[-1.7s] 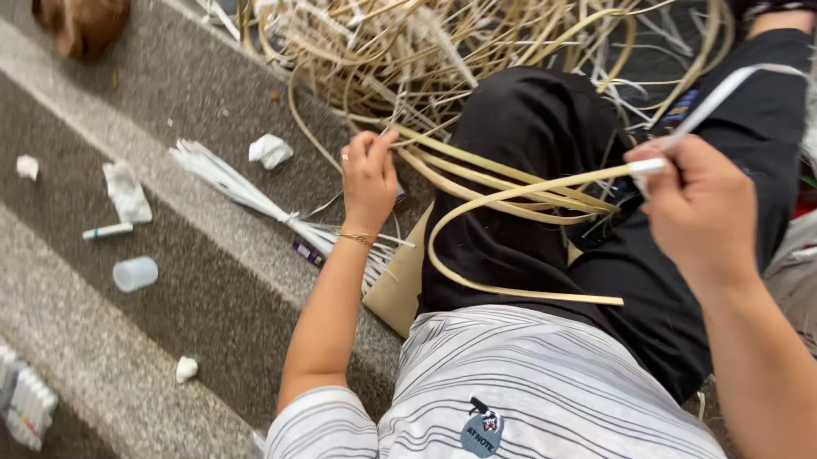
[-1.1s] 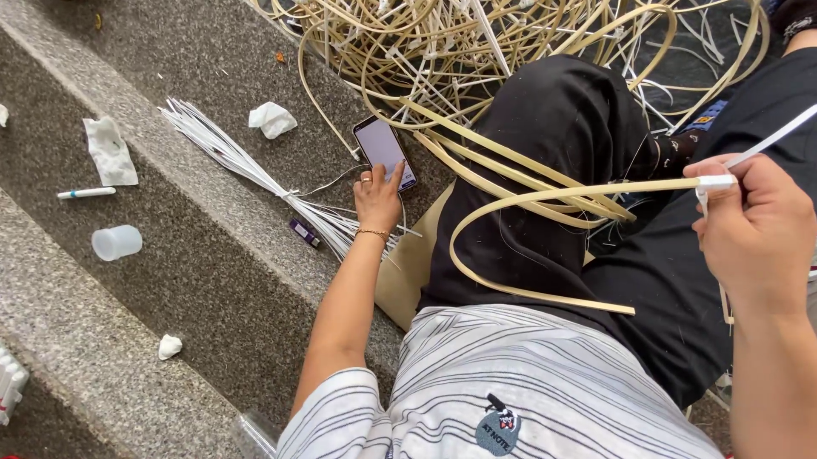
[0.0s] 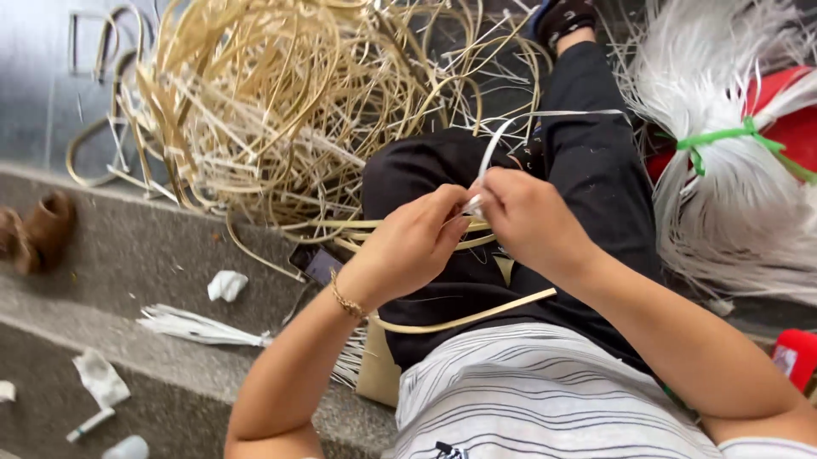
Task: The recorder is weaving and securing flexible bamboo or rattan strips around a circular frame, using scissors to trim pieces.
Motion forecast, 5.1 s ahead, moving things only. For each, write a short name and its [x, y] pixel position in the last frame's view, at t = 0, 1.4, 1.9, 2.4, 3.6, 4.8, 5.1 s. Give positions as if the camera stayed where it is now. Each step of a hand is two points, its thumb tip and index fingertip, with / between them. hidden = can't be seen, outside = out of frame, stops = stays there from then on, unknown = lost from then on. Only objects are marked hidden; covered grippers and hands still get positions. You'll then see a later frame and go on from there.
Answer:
U-shaped bamboo frame with crossbar: [428, 328] [390, 314] [467, 324] [429, 328] [445, 328] [502, 310] [451, 325]
white plastic binding strip: [490, 150] [611, 222] [477, 262] [488, 254] [498, 253] [502, 276] [500, 281]
left hand: [469, 220]/[472, 203] [415, 171]/[402, 174] [472, 274]/[471, 262] [476, 234]/[457, 230] [491, 243]/[477, 248] [491, 302]/[472, 290] [499, 266]/[493, 260]
right hand: [481, 190]/[481, 191] [713, 324]/[683, 316] [484, 237]/[466, 244] [503, 283]/[506, 285] [496, 254]/[488, 270] [503, 270]/[517, 288] [503, 305]/[490, 318]

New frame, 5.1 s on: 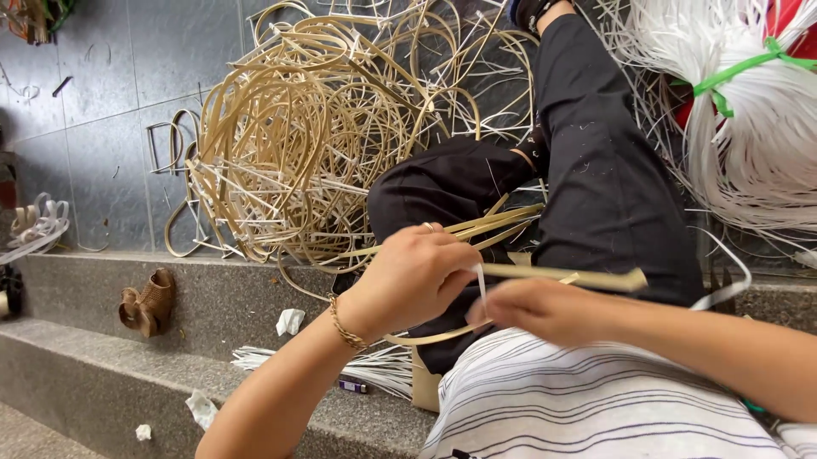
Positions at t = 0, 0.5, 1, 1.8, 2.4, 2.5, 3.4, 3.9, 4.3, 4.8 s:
U-shaped bamboo frame with crossbar: [434, 338] [435, 340] [433, 338] [443, 341] [437, 335] [437, 340] [446, 338] [455, 337] [449, 336] [450, 342]
white plastic binding strip: [481, 284] [470, 250] [481, 277] [488, 234] [486, 276] [494, 283] [494, 283] [506, 252] [508, 257] [503, 234]
left hand: [470, 273]/[464, 268] [446, 248]/[441, 248] [469, 269]/[455, 268] [465, 265]/[453, 271] [473, 259]/[454, 267] [482, 271]/[467, 275] [482, 273]/[466, 276] [492, 278]/[475, 285] [495, 281]/[481, 285] [490, 271]/[474, 274]
right hand: [493, 305]/[489, 319] [493, 270]/[494, 273] [511, 311]/[497, 315] [512, 242]/[509, 241] [518, 312]/[504, 313] [510, 307]/[499, 313] [505, 287]/[510, 301] [511, 254]/[519, 263] [517, 266]/[515, 272] [521, 235]/[524, 250]

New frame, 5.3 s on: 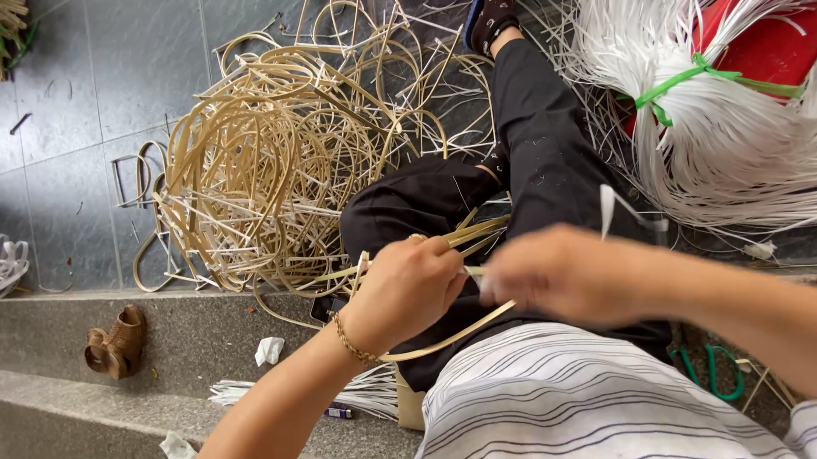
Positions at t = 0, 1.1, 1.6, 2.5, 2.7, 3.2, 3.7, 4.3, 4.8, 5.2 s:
U-shaped bamboo frame with crossbar: [428, 349] [431, 342] [415, 349] [431, 342] [418, 346] [421, 348] [447, 334] [416, 347] [422, 347] [422, 339]
white plastic binding strip: [470, 272] [493, 283] [482, 304] [484, 257] [477, 286] [484, 291] [491, 266] [482, 290] [486, 289] [492, 298]
left hand: [467, 282]/[451, 281] [480, 306]/[472, 292] [470, 286]/[462, 281] [475, 291]/[465, 289] [468, 282]/[455, 282] [471, 285]/[462, 284] [480, 292]/[474, 287] [473, 284]/[461, 283] [476, 292]/[471, 285] [480, 299]/[471, 295]
right hand: [497, 275]/[498, 278] [493, 278]/[485, 292] [497, 326]/[499, 341] [492, 257]/[499, 268] [500, 310]/[494, 316] [497, 316]/[489, 327] [499, 268]/[502, 277] [517, 325]/[498, 331] [499, 307]/[498, 318] [499, 302]/[500, 314]

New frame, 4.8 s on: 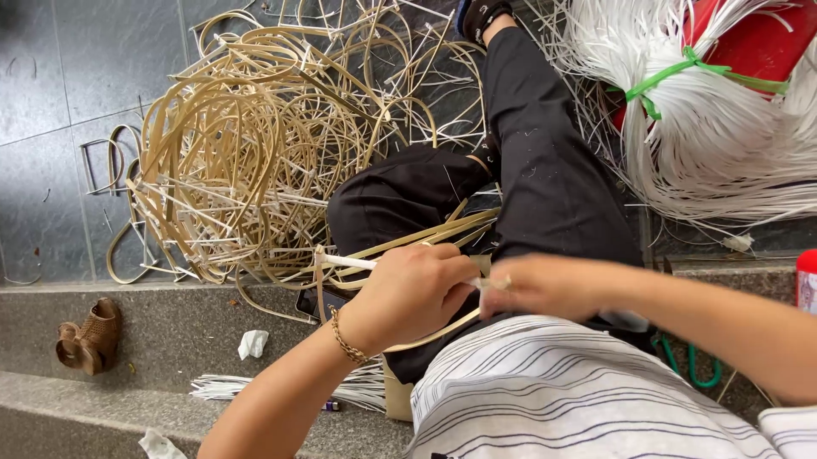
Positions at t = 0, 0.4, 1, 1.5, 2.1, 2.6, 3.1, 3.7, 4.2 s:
U-shaped bamboo frame with crossbar: [415, 343] [414, 335] [408, 342] [401, 344] [404, 336] [414, 348] [421, 350] [378, 356] [350, 305]
white plastic binding strip: [479, 283] [484, 292] [476, 282] [478, 266] [361, 185] [389, 206] [399, 204] [416, 247] [507, 220]
left hand: [469, 287]/[464, 279] [473, 293]/[464, 289] [469, 282]/[456, 280] [468, 269]/[464, 264] [416, 208]/[416, 204] [443, 246]/[448, 237] [453, 249]/[453, 239] [401, 324]/[418, 328] [503, 242]/[498, 244]
right hand: [492, 301]/[490, 313] [492, 297]/[492, 308] [498, 305]/[498, 315] [504, 290]/[501, 293] [509, 260]/[500, 248] [458, 264]/[463, 273] [462, 264]/[469, 271] [444, 319]/[429, 312] [504, 202]/[489, 217]

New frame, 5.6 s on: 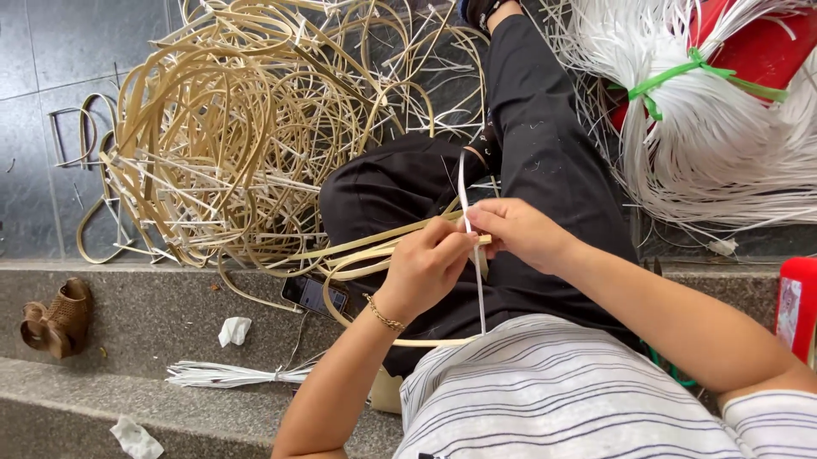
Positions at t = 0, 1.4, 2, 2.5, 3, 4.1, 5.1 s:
U-shaped bamboo frame with crossbar: [351, 287] [350, 297] [352, 304] [351, 299] [348, 302] [352, 305] [356, 313]
white plastic binding strip: [470, 229] [472, 267] [471, 283] [474, 250] [471, 279] [472, 282] [451, 257]
left hand: [469, 246]/[471, 240] [462, 242]/[459, 232] [468, 246]/[462, 241] [467, 266]/[459, 260] [461, 267]/[465, 258] [456, 263]/[459, 252] [447, 245]/[457, 231]
right hand: [473, 214]/[468, 244] [490, 261]/[482, 255] [506, 276]/[485, 264] [493, 212]/[464, 223] [489, 257]/[486, 229] [482, 249]/[466, 244] [450, 282]/[458, 291]

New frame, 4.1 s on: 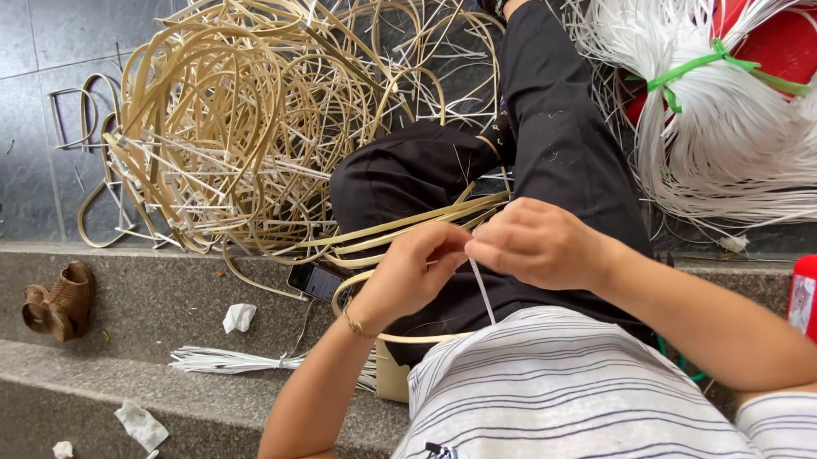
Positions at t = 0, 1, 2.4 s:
U-shaped bamboo frame with crossbar: [357, 300] [360, 308] [501, 111]
white plastic binding strip: [479, 278] [458, 252] [449, 189]
green-handled scissors: [677, 351] [677, 351] [585, 286]
left hand: [463, 258]/[466, 247] [453, 240]/[464, 227] [462, 224]/[452, 221]
right hand: [490, 245]/[474, 240] [456, 278]/[463, 287] [567, 312]/[584, 254]

